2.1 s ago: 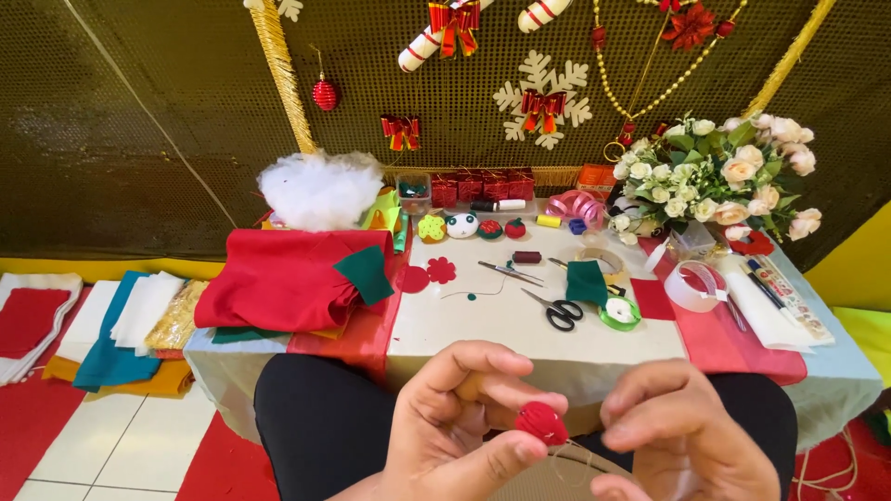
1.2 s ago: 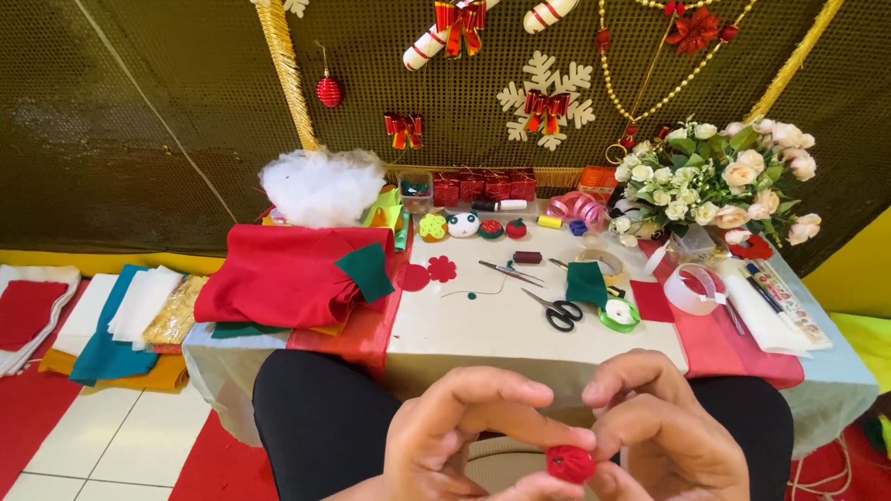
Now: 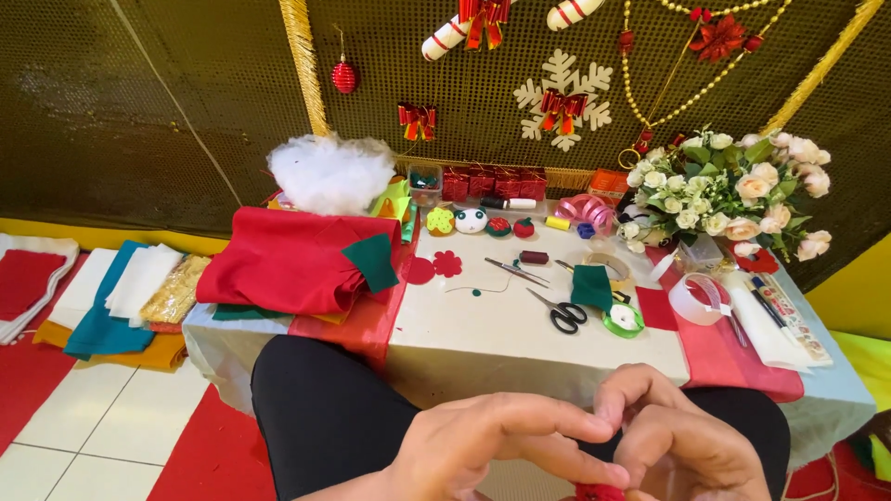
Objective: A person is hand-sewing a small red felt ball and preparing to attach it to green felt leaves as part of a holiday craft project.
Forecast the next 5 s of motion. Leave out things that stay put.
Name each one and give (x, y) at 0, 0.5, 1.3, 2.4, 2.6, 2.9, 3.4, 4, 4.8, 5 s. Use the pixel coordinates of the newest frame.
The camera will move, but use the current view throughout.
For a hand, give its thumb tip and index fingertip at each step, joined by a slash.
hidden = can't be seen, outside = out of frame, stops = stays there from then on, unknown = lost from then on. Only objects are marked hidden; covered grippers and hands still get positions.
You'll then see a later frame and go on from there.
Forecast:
small red felt ball: (599, 494) (585, 472) outside (620, 450) (624, 438) (627, 455) (552, 435) (561, 300) (536, 261) (536, 259)
left hand: outside/(594, 422) (577, 484)/(565, 364) outside/(549, 417) (627, 457)/(641, 430) (633, 438)/(634, 409) (606, 443)/(630, 426) (585, 422)/(574, 404) (541, 287)/(572, 279) (542, 243)/(539, 217) (542, 235)/(540, 216)
right hand: (630, 492)/(633, 495) (647, 472)/(605, 442) (629, 343)/(610, 359) (687, 362)/(674, 360) (652, 352)/(628, 350) (664, 335)/(640, 339) (619, 304)/(605, 318) (566, 256)/(558, 259) (549, 257)/(549, 247) (548, 255)/(547, 244)

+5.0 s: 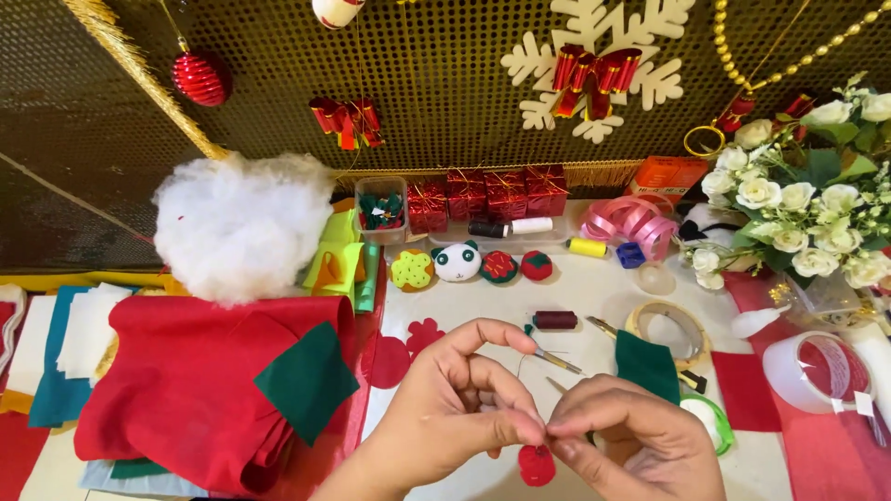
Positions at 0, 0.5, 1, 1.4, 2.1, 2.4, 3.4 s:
small red felt ball: (536, 465) (529, 417) (518, 378) (499, 363) (480, 402) (501, 403) (571, 407)
black-handled scissors: (555, 385) (555, 385) (555, 385) (573, 396) (553, 376) (565, 346) (565, 346)
sewing needle with pale thread: hidden hidden (514, 334) (507, 316) (525, 327) (584, 384) hidden
left hand: (542, 428)/(533, 353) (534, 408)/(537, 396) (516, 363)/(519, 360) (509, 346)/(507, 340) (526, 363)/(529, 358) (564, 401)/(573, 377) (567, 417)/(578, 394)
right hand: (555, 442)/(552, 425) (554, 383)/(549, 378) (571, 429)/(586, 410) (573, 438)/(597, 419) (561, 372)/(532, 370) (606, 373)/(586, 365) outside/(621, 451)

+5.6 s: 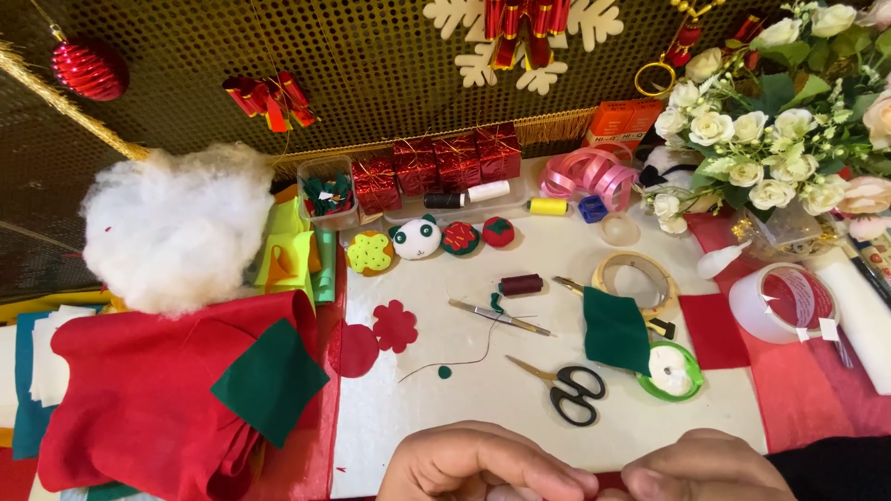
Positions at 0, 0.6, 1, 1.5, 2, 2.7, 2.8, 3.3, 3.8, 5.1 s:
small red felt ball: hidden hidden hidden hidden hidden (555, 495) (560, 495) (559, 493) outside outside
left hand: outside/(575, 482) outside/(574, 477) outside/(574, 482) outside/(573, 485) outside/(568, 485) outside/(533, 484) outside/(539, 486) outside/(545, 476) outside/(533, 436) outside/(530, 463)
right hand: (640, 493)/(641, 492) (736, 465)/(762, 490) (639, 499)/outside outside (612, 489)/outside outside/(601, 483) outside/(598, 491) (631, 500)/(600, 485) (614, 495)/(575, 461) outside

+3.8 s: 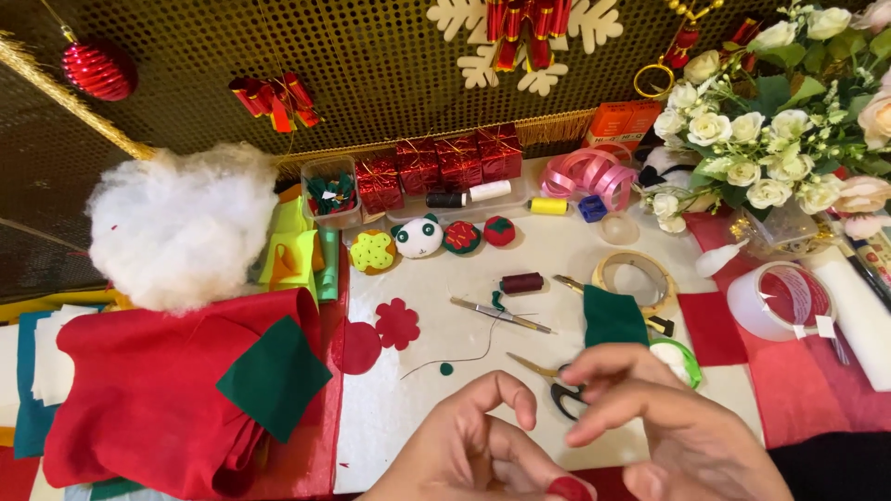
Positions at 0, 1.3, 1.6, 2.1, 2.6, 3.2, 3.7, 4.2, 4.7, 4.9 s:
small red felt ball: (568, 490) outside outside outside (562, 485) (568, 473) outside (564, 488) (567, 465) (563, 448)
sewing needle with pale thread: hidden (587, 498) (589, 490) (587, 482) (607, 486) (632, 492) outside (613, 472) (596, 381) (591, 356)
left hand: (534, 496)/(532, 427) outside/(529, 453) outside/(528, 452) outside/(525, 448) (551, 495)/(518, 437) (561, 481)/(513, 424) outside/(576, 467) outside/(581, 478) (580, 474)/(582, 461) (575, 457)/(584, 439)
right hand: (610, 480)/(573, 449) (611, 497)/(600, 498) outside outside outside/(564, 498) outside (738, 488)/(718, 475) (669, 423)/(643, 372) (636, 376)/(635, 302) (606, 349)/(584, 317)

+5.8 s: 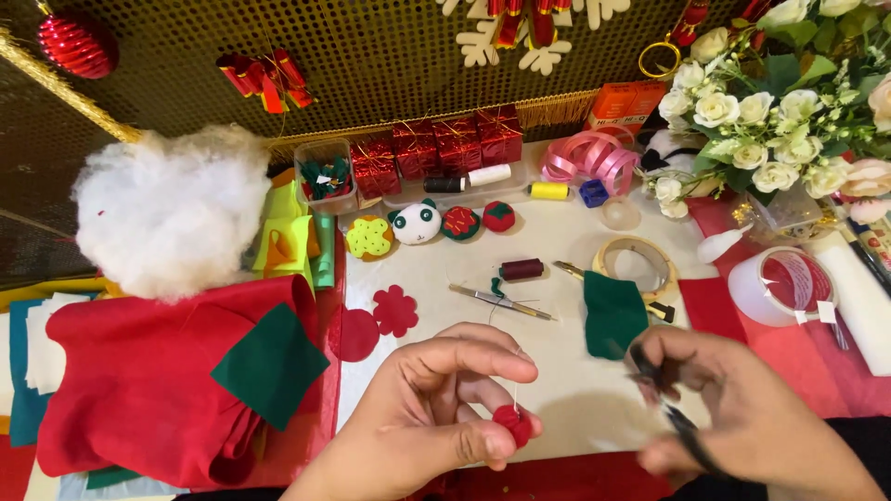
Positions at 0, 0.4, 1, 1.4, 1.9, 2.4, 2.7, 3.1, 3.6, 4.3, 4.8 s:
small red felt ball: (512, 424) (549, 453) (555, 456) (463, 361) (552, 440) (583, 466) (577, 470) (571, 498) (583, 467) (637, 343) (612, 345)
black-handled scissors: (671, 411) (606, 461) (611, 457) (592, 355) (554, 346) stops
sewing needle with pale thread: (515, 397) (558, 415) hidden hidden hidden hidden hidden hidden hidden hidden hidden
left hand: (518, 446)/(528, 375) (552, 472)/(574, 401) (554, 474)/(576, 401) (482, 371)/(467, 279) outside/(527, 365) outside/(530, 387) outside/(536, 389) outside/(539, 352) (567, 466)/(548, 362) (442, 409)/(440, 342) (409, 394)/(398, 347)
right hand: (634, 457)/(643, 411) (581, 492)/(636, 463) (589, 499)/(644, 463) (590, 383)/(640, 373) (571, 444)/(544, 439) (595, 452)/(558, 443) (583, 478)/(560, 447) outside/(562, 481) outside/(597, 442) (633, 389)/(631, 314) (598, 369)/(594, 326)

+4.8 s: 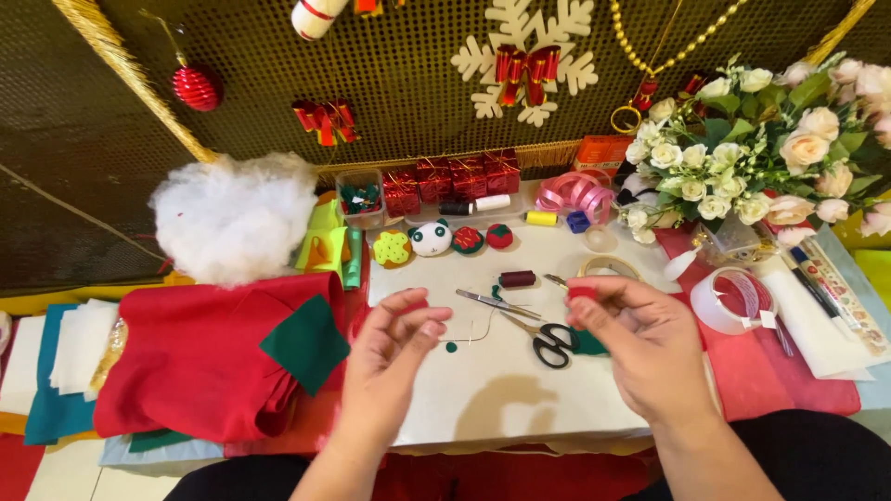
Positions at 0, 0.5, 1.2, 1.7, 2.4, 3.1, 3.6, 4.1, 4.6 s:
small red felt ball: (582, 296) (500, 306) (493, 318) (487, 326) (483, 349) (478, 341) (479, 344) (479, 351) (485, 353)
red felt circle: (380, 314) (380, 314) (380, 314) (380, 314) (380, 314) (379, 313) (406, 285) (422, 288) (422, 288)
left hand: (436, 329)/(427, 301) (505, 318)/(496, 295) (493, 327)/(487, 304) (491, 332)/(478, 297) (382, 329)/(364, 303) (390, 328)/(383, 318) (404, 311)/(405, 307) (473, 344)/(473, 335) (478, 346)/(473, 322)
right hand: (572, 312)/(570, 284) (500, 325)/(502, 280) (492, 328)/(485, 305) (488, 336)/(483, 305) (488, 361)/(474, 341) (485, 359)/(477, 334) (478, 361)/(479, 335) (481, 356)/(479, 323) (479, 351)/(476, 329)

